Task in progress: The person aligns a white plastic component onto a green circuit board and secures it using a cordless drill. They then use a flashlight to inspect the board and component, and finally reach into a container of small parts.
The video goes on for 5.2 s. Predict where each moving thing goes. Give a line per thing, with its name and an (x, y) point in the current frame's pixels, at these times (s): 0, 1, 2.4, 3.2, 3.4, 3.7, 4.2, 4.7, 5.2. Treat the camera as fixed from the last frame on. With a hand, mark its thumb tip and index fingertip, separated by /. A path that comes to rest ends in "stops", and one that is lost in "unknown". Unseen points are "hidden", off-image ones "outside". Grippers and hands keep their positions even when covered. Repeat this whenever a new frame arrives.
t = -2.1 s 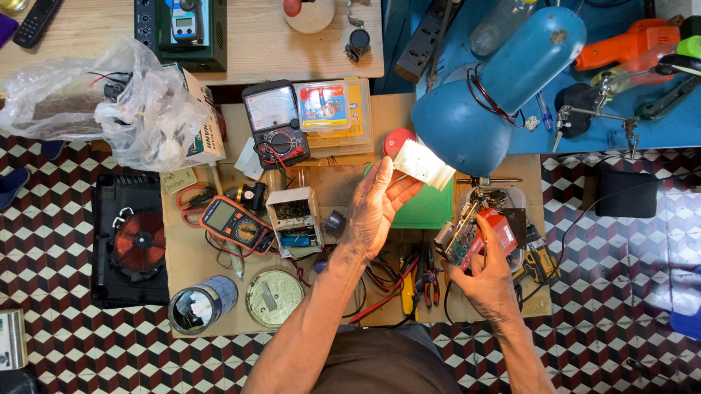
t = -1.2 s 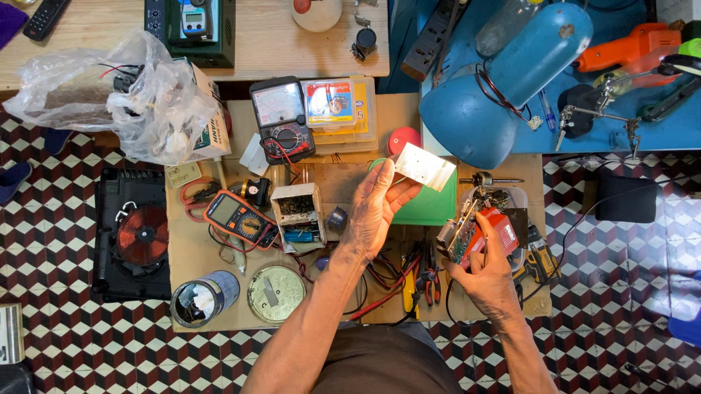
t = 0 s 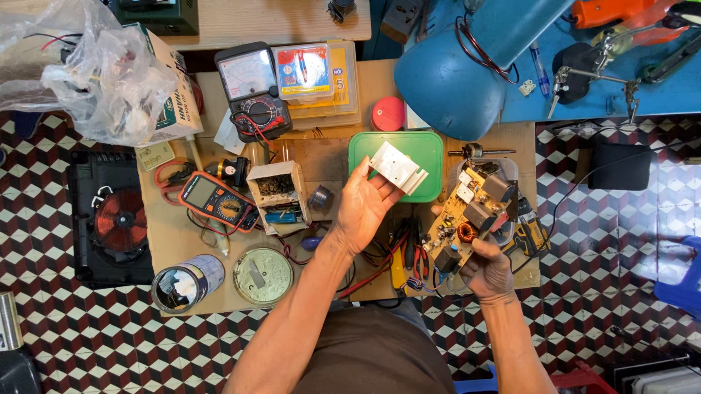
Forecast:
silver finned heat sink: (399, 169) (399, 171) (393, 180) (387, 182) (385, 182) (385, 181) (390, 182) (399, 186) (401, 186)
green and yellow circuit board: (467, 219) (447, 209) (451, 222) (446, 225) (444, 225) (444, 225) (446, 228) (443, 233) (432, 237)
left hand: (363, 157)/(387, 151) (365, 164)/(389, 159) (376, 157)/(396, 166) (366, 170)/(395, 166) (364, 171)/(393, 167) (364, 172)/(394, 171) (368, 172)/(399, 170) (396, 192)/(395, 161) (401, 200)/(389, 170)
right hand: (478, 241)/(465, 218) (433, 246)/(446, 197) (471, 235)/(448, 219) (463, 240)/(439, 207) (462, 240)/(438, 211) (462, 239)/(437, 215) (467, 245)/(442, 210) (469, 246)/(437, 212) (453, 247)/(427, 221)

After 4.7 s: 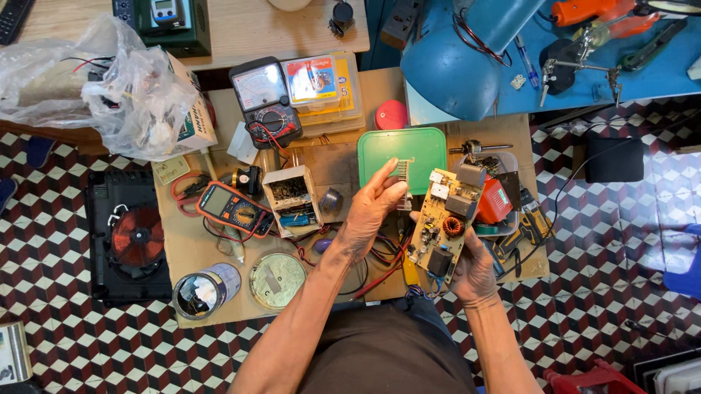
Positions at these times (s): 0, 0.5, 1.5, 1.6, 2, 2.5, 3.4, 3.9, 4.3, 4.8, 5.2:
silver finned heat sink: (403, 181) (405, 181) (377, 196) (379, 196) (381, 195) (387, 199) (388, 195) (387, 193) stops
green and yellow circuit board: (447, 222) (436, 228) (446, 227) (447, 227) (444, 229) (449, 229) (440, 231) (436, 231) (435, 229) stops
left hand: (401, 185)/(397, 160) (406, 193)/(392, 169) (340, 189)/(379, 175) (358, 201)/(381, 172) (355, 192)/(388, 178) (353, 181)/(394, 180) (359, 184)/(390, 181) (368, 195)/(393, 188) stops
right hand: (471, 230)/(439, 205) (457, 234)/(430, 215) (468, 232)/(435, 207) (469, 233)/(434, 208) (466, 233)/(436, 212) (473, 239)/(439, 211) (458, 236)/(432, 218) (456, 239)/(430, 218) (453, 236)/(425, 214) (452, 237)/(423, 215) (451, 237)/(421, 218)

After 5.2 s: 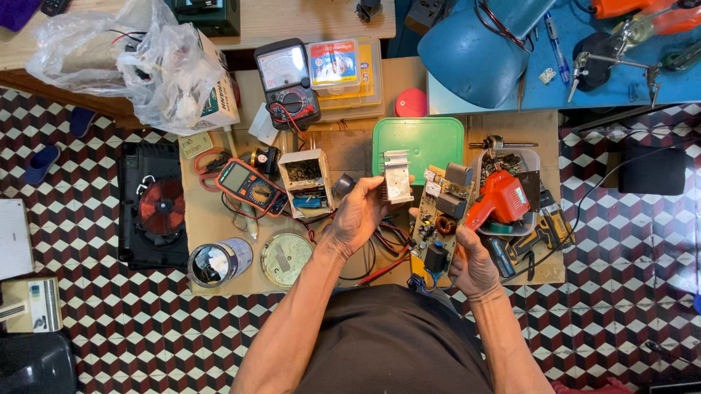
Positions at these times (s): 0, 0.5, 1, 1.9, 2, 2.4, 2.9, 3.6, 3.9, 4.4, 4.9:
silver finned heat sink: (396, 177) (401, 166) (404, 164) stops
green and yellow circuit board: (441, 220) (438, 213) (436, 209) (437, 209) (438, 208) (437, 208) (441, 206) (440, 208) (439, 208) (430, 207) (424, 207)
left hand: (376, 176)/(403, 171) (382, 163)/(408, 161) (385, 163)/(405, 160) (401, 165)/(406, 151) (402, 166)/(405, 152) (400, 166)/(408, 152) (395, 164)/(410, 154) (394, 167)/(412, 158) (398, 168)/(412, 152) (403, 173)/(401, 154) (404, 172)/(406, 153)
right hand: (461, 228)/(433, 208) (456, 213)/(432, 200) (453, 205)/(426, 195) (459, 207)/(429, 194) (460, 204)/(429, 190) (459, 205)/(429, 191) (462, 211)/(438, 192) (462, 210)/(434, 193) (460, 211)/(433, 195) (441, 207)/(422, 191) (432, 209)/(425, 188)

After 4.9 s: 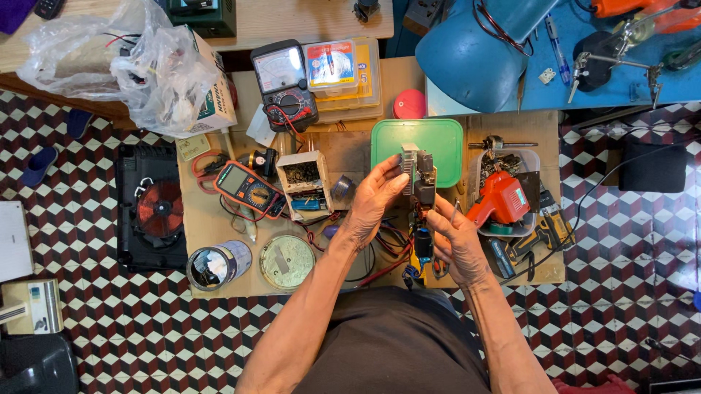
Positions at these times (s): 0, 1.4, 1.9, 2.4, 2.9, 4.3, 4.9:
silver finned heat sink: (409, 169) (408, 159) (399, 157) (394, 160) (392, 164) (373, 165) (374, 164)
green and yellow circuit board: (424, 211) (471, 179) (444, 183) (439, 186) (437, 187) (421, 182) (422, 182)
left hand: (403, 176)/(405, 156) (381, 148)/(403, 151) (365, 143)/(407, 149) (373, 151)/(399, 151) (396, 166)/(403, 159) (382, 166)/(382, 159) (382, 166)/(382, 160)
right hand: (431, 213)/(425, 191) (449, 207)/(485, 167) (428, 214)/(441, 169) (425, 219)/(435, 172) (423, 217)/(428, 172) (412, 210)/(413, 167) (414, 209)/(414, 167)

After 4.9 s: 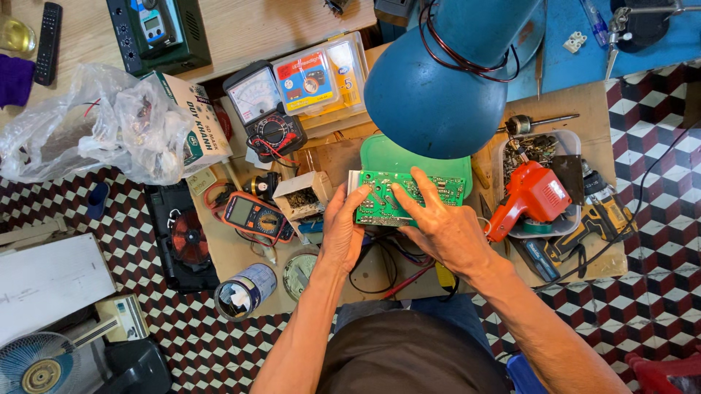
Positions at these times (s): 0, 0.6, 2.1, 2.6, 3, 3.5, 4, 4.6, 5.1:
bent metal wire tool: hidden hidden hidden hidden hidden (422, 333) (408, 329) (446, 274) (496, 222)
right hand: (404, 231)/(396, 187) (404, 233)/(396, 188) (401, 233)/(390, 187) (402, 233)/(392, 187) (398, 235)/(404, 184) (447, 275)/(423, 268) (415, 241)/(393, 250) (450, 247)/(456, 206) (441, 201)/(424, 196)

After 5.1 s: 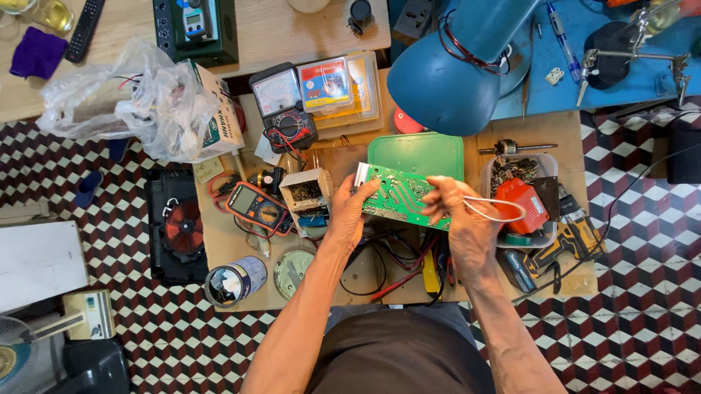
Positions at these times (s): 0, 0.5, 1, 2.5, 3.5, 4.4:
silver finned heat sink: (361, 176) (372, 163) stops
bent metal wire tool: (491, 208) (442, 180) (431, 173) (408, 168) (407, 173) (419, 156)
left hand: (374, 183)/(371, 169) (384, 172)/(382, 158) stops
right hand: (445, 187)/(429, 184) (409, 176)/(410, 172) (404, 173)/(404, 170) (390, 174)/(393, 170) (392, 175)/(394, 171) (393, 159)/(395, 156)

